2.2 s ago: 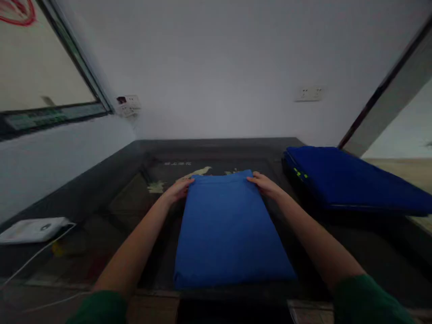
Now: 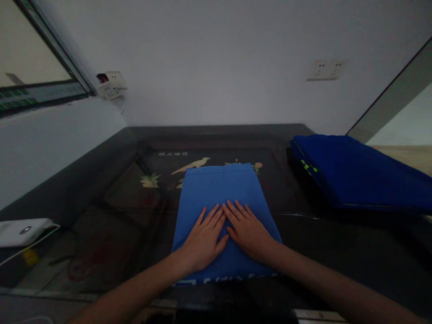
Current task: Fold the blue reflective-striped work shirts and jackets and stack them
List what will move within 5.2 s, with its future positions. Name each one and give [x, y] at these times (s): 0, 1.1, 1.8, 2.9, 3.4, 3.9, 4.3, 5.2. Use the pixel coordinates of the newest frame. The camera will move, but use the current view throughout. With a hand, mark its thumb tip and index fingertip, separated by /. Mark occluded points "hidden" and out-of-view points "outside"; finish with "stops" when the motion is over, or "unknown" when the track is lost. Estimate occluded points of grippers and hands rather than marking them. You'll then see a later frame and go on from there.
light blue reflective-striped work shirt: [223, 216] [223, 216] [223, 216] [376, 170] [362, 169] [366, 172] [369, 170] [371, 171]
left hand: [228, 238]/[230, 216] [232, 260]/[239, 233] [176, 204]/[180, 197] [328, 140]/[325, 126] [329, 160]/[325, 151] [327, 148]/[317, 132] [340, 145]/[346, 134] [325, 150]/[324, 142]
right hand: [228, 226]/[222, 208] [235, 259]/[230, 233] [272, 206]/[269, 193] [431, 140]/[415, 134] [402, 164]/[390, 163] [399, 167]/[396, 157] [388, 147]/[386, 137] [391, 182]/[377, 176]

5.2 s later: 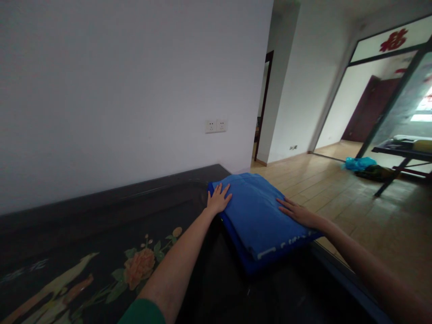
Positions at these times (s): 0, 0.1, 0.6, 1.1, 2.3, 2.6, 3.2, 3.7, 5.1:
left hand: [233, 194]/[230, 184] [232, 195]/[229, 185] [142, 280]/[154, 283] outside outside outside outside outside outside
right hand: [281, 209]/[274, 204] [283, 212]/[275, 208] [217, 273]/[214, 283] outside outside outside outside outside outside

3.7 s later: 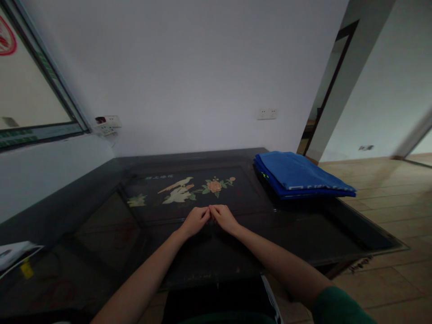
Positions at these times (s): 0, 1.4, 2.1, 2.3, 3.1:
left hand: [211, 210]/[209, 222] [214, 217]/[213, 225] [216, 220]/[215, 227] stops
right hand: [208, 206]/[211, 218] [219, 230]/[225, 235] [359, 225]/[367, 229] unknown

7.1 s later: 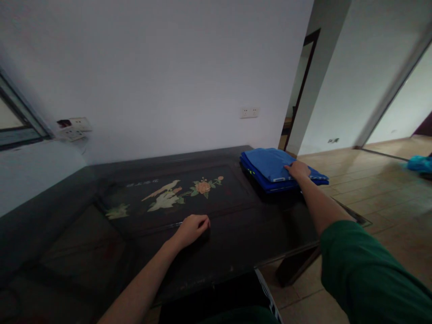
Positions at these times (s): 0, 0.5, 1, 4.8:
light blue reflective-striped work shirt: hidden [271, 157] [229, 149] [58, 223]
dark blue reflective-striped work jacket: [280, 184] [280, 184] [280, 184] [272, 139]
left hand: [207, 221]/[208, 229] [207, 221]/[208, 229] [214, 200]/[216, 189] [122, 207]/[124, 200]

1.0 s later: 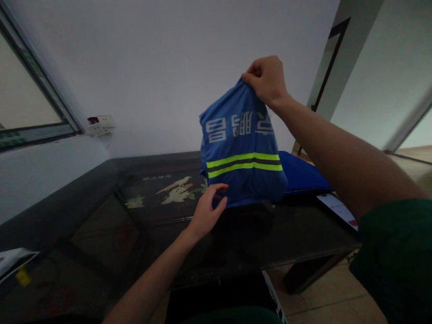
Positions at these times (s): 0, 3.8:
light blue reflective-striped work shirt: [242, 148] [87, 207]
dark blue reflective-striped work jacket: [300, 175] [288, 139]
left hand: [225, 197]/[228, 187] [139, 198]/[141, 191]
right hand: [242, 76]/[246, 77] [297, 106]/[303, 105]

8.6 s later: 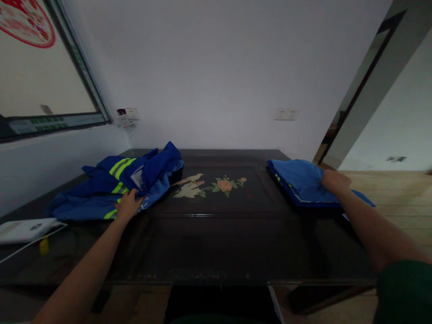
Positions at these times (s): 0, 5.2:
light blue reflective-striped work shirt: [307, 181] [119, 184]
left hand: [144, 195]/[140, 192] [149, 171]/[143, 168]
right hand: [318, 180]/[321, 181] [336, 124]/[338, 128]

